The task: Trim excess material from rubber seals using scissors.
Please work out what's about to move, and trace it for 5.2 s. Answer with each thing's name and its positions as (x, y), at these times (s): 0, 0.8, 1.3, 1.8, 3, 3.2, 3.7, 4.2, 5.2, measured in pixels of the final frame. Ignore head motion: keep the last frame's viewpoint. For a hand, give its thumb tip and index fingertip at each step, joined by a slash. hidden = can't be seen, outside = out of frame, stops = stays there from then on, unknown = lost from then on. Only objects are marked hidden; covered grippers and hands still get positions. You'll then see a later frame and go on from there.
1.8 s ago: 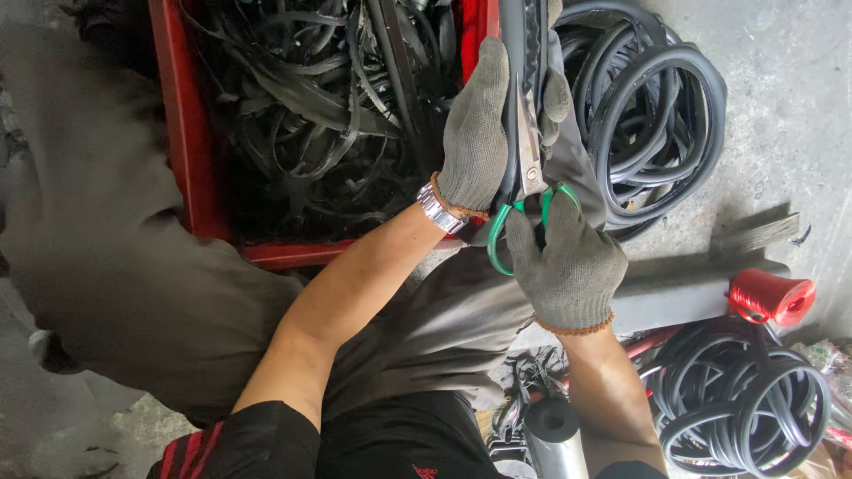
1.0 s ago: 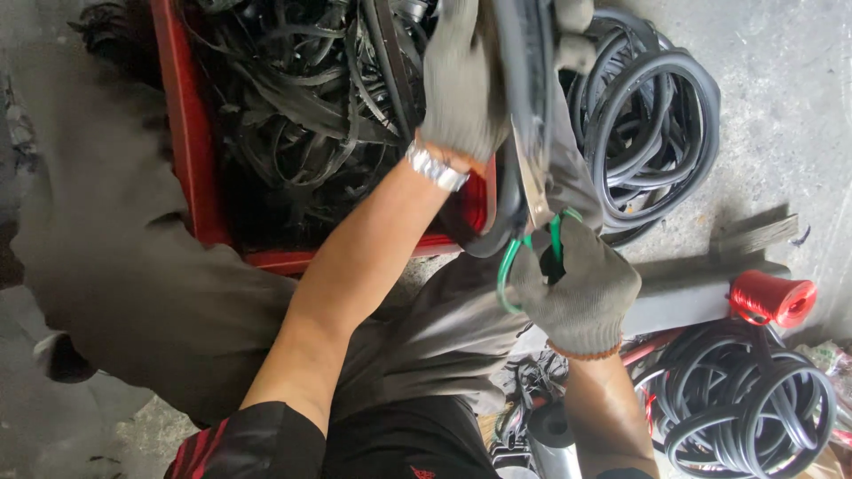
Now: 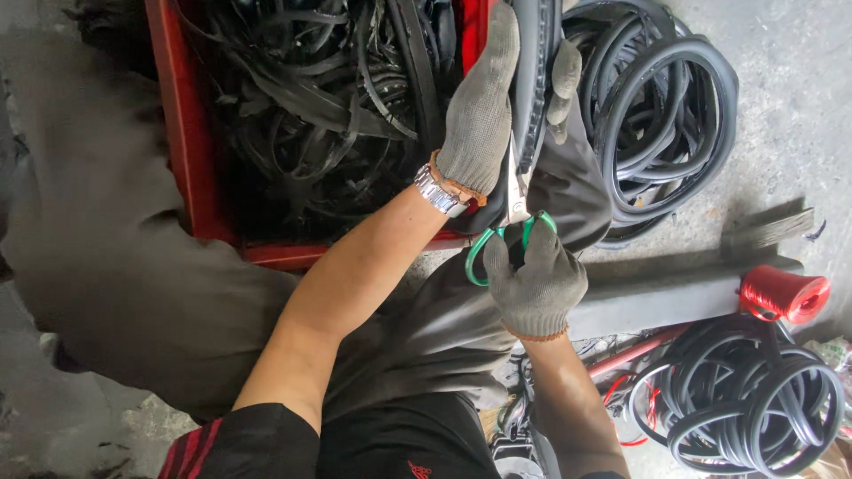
green-handled scissors: (515, 208) (508, 201) (514, 195) (513, 198) (515, 163) (518, 157) (512, 200) (508, 184) (555, 205)
black rubber seal ring: (531, 80) (514, 78) (505, 81) (495, 80) (501, 70) (498, 70) (490, 74) (492, 65) (567, 57)
left hand: (501, 31)/(561, 50) (480, 70)/(487, 12) (474, 75)/(475, 13) (460, 37)/(499, 25) (463, 43)/(528, 46) (455, 44)/(533, 18) (448, 2)/outside (448, 13)/outside outside
right hand: (493, 234)/(535, 212) (488, 230)/(532, 205) (498, 225)/(537, 203) (501, 228)/(535, 202) (500, 201)/(539, 178) (504, 196)/(540, 174) (504, 229)/(537, 219) (487, 221)/(535, 202) (526, 235)/(563, 225)

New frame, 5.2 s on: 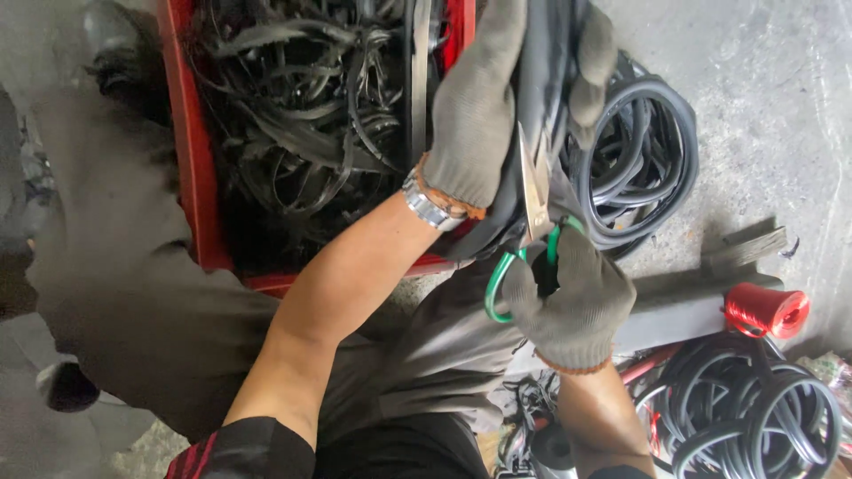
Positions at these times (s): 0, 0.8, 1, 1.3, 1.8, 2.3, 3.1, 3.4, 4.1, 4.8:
green-handled scissors: (538, 222) (499, 202) (497, 199) (498, 197) (511, 192) (513, 202) (502, 194) (504, 191) stops
black rubber seal ring: (539, 93) (498, 96) (495, 97) (493, 97) (490, 99) (491, 101) (490, 97) (498, 95) (493, 96) (470, 101)
left hand: (501, 3)/(557, 38) (461, 74)/(529, 90) (457, 78)/(525, 74) (457, 83)/(516, 88) (463, 79)/(516, 90) (464, 87)/(512, 108) (458, 90)/(514, 82) (469, 99)/(517, 115) (465, 96)/(506, 118) (465, 42)/(474, 33)
right hand: (512, 251)/(546, 240) (478, 233)/(519, 217) (474, 231)/(517, 212) (477, 229)/(515, 214) (499, 224)/(532, 205) (498, 229)/(527, 215) (477, 227)/(527, 204) (478, 224)/(528, 201) (496, 217)/(534, 196) (500, 222)/(529, 218)

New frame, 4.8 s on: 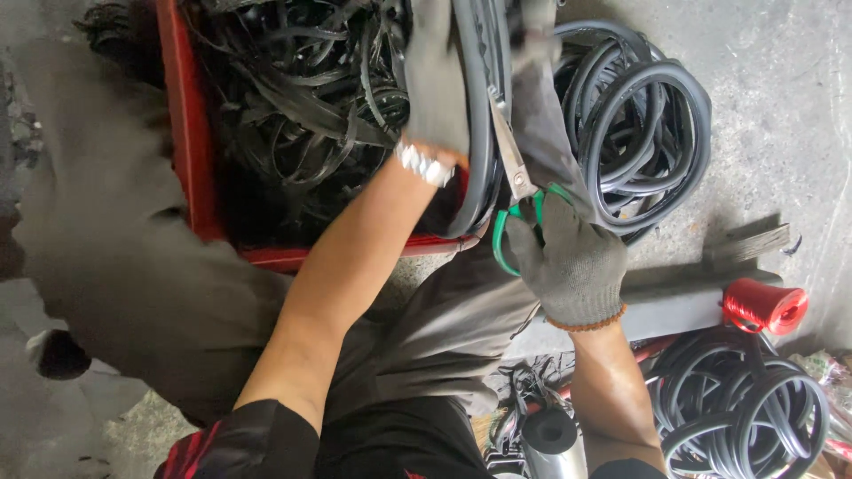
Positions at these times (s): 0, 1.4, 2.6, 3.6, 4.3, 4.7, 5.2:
green-handled scissors: (519, 181) (496, 214) (507, 220) (499, 212) (501, 206) (510, 201) (507, 210)
black rubber seal ring: (483, 87) (511, 103) (499, 106) (501, 107) (497, 103) (491, 105) (505, 102)
left hand: (482, 22)/(490, 14) (478, 46)/(542, 54) (464, 58)/(533, 62) (469, 68)/(525, 81) (463, 76)/(520, 84) (457, 71)/(520, 82) (469, 74)/(528, 79)
right hand: (509, 215)/(538, 211) (477, 240)/(518, 223) (485, 246)/(525, 224) (478, 240)/(515, 222) (481, 235)/(517, 221) (497, 231)/(524, 215) (488, 238)/(521, 233)

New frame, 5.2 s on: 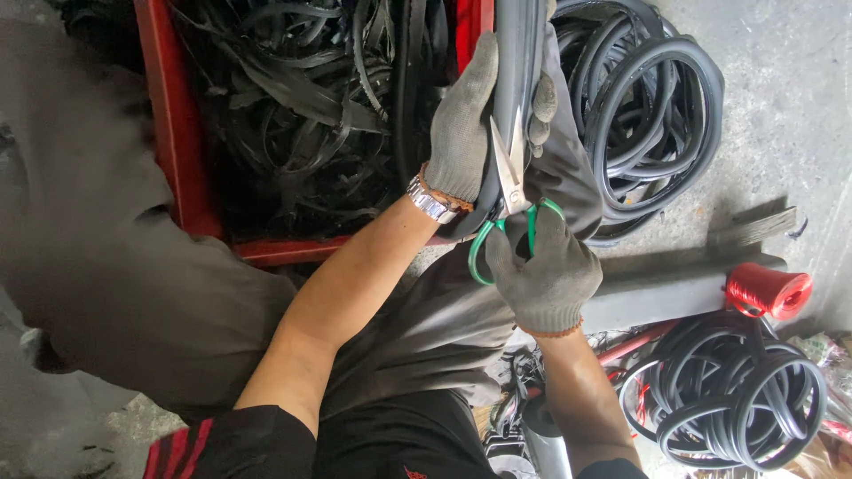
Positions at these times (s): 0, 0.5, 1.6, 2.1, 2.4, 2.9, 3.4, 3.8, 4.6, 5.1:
green-handled scissors: (514, 197) (516, 184) (537, 114) (485, 213) (547, 184) (520, 43) (493, 25) (556, 16) (514, 67) (489, 177)
black rubber seal ring: (514, 80) (509, 79) (474, 55) (426, 44) (452, 56) (468, 61) (439, 59) (479, 81) (416, 34) (453, 9)
left hand: (476, 48)/(540, 55) (474, 55)/(536, 77) outside/(489, 7) outside outside (449, 72)/outside (454, 174)/(449, 157) (361, 220)/(353, 190) (404, 59)/outside outside
right hand: (493, 227)/(528, 222) (498, 215)/(537, 199) (474, 152)/(511, 152) (458, 236)/(466, 248) (496, 193)/(512, 169) (476, 111)/(488, 102) (455, 90)/(464, 73) (510, 47)/(512, 40) (480, 101)/(491, 83) (467, 198)/(482, 186)

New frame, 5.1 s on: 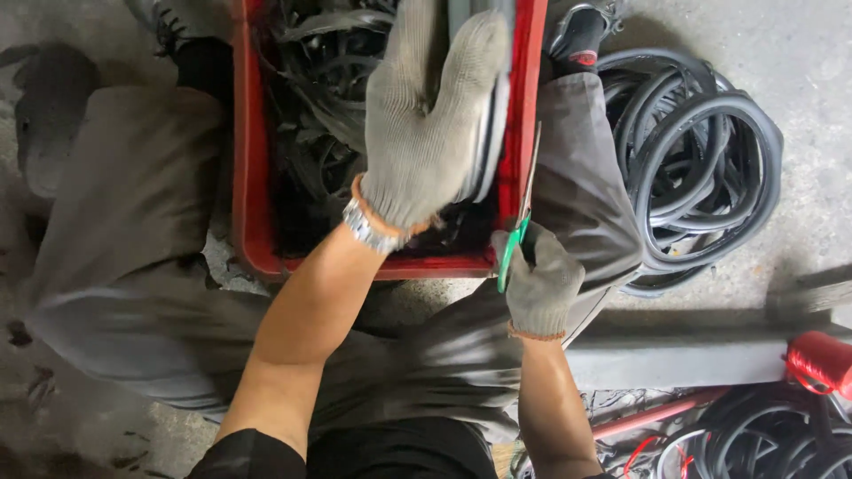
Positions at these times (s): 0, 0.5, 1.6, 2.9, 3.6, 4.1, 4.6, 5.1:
green-handled scissors: (523, 217) (539, 231) (470, 255) (474, 242) (487, 180) (509, 176) (547, 213) (502, 236)
black rubber seal ring: (490, 80) (503, 98) (456, 112) (457, 113) (454, 112) (443, 119) (576, 119) (498, 104)
left hand: (485, 44)/outside (515, 115)/(479, 48) (440, 91)/(423, 36) (436, 104)/(419, 47) (439, 129)/(433, 53) (408, 14)/(443, 26) (593, 48)/outside (487, 91)/(463, 23)
right hand: (499, 235)/(516, 225) (524, 260)/(522, 244) (463, 289)/(478, 264) (469, 275)/(480, 256) (482, 220)/(491, 221) (515, 212)/(499, 210) (549, 237)/(528, 229) (505, 267)/(502, 249)

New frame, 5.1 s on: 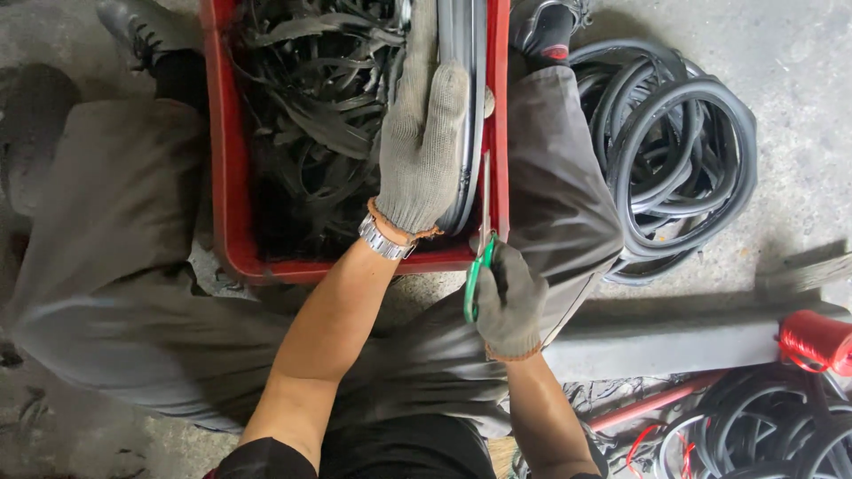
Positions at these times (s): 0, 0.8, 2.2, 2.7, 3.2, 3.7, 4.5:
green-handled scissors: (485, 229) (474, 207) (495, 135) (536, 167) (514, 205) (523, 210) (479, 232)
black rubber seal ring: (466, 93) (449, 89) (461, 96) (516, 112) (518, 109) (523, 74) (488, 87)
left hand: (452, 79)/(427, 13) (430, 116)/(403, 57) (453, 141)/(423, 68) (467, 161)/(450, 99) outside/(544, 7) (514, 73)/(525, 44) (477, 69)/(455, 7)
right hand: (489, 260)/(485, 241) (464, 242)/(482, 223) (493, 179)/(505, 178) (535, 203)/(524, 184) (513, 230)/(499, 213) (518, 245)/(505, 227) (469, 261)/(485, 243)

